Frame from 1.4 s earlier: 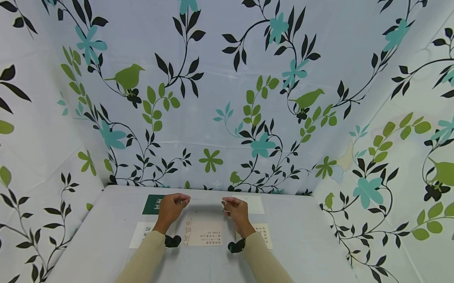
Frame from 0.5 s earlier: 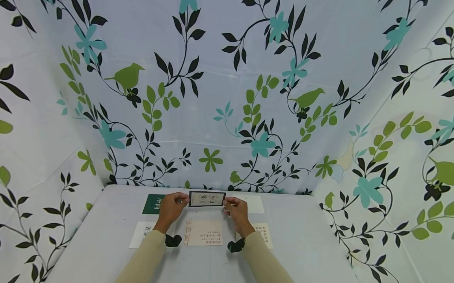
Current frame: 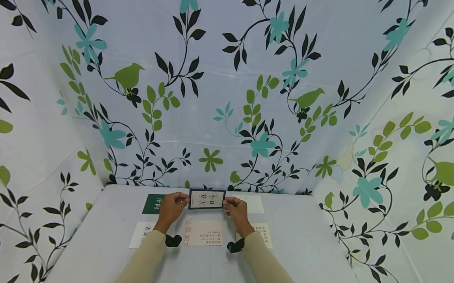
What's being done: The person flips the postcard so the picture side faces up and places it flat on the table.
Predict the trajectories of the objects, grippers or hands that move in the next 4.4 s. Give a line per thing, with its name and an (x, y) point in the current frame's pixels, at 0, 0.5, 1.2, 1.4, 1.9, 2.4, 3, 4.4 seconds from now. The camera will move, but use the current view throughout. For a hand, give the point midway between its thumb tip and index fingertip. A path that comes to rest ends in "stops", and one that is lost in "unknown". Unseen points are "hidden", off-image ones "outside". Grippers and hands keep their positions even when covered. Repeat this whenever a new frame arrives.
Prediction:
left hand: (185, 197) (184, 197) (185, 198) (186, 198) (186, 200) (185, 204) stops

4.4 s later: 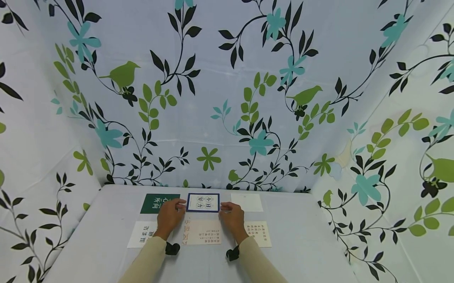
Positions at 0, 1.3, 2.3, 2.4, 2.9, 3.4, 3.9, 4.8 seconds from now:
left hand: (181, 204) (199, 201) (215, 203) (216, 204) (221, 204) (223, 205) (226, 204) (229, 202)
right hand: (217, 208) (228, 206) (240, 205) (241, 205) (246, 205) (251, 205) stops

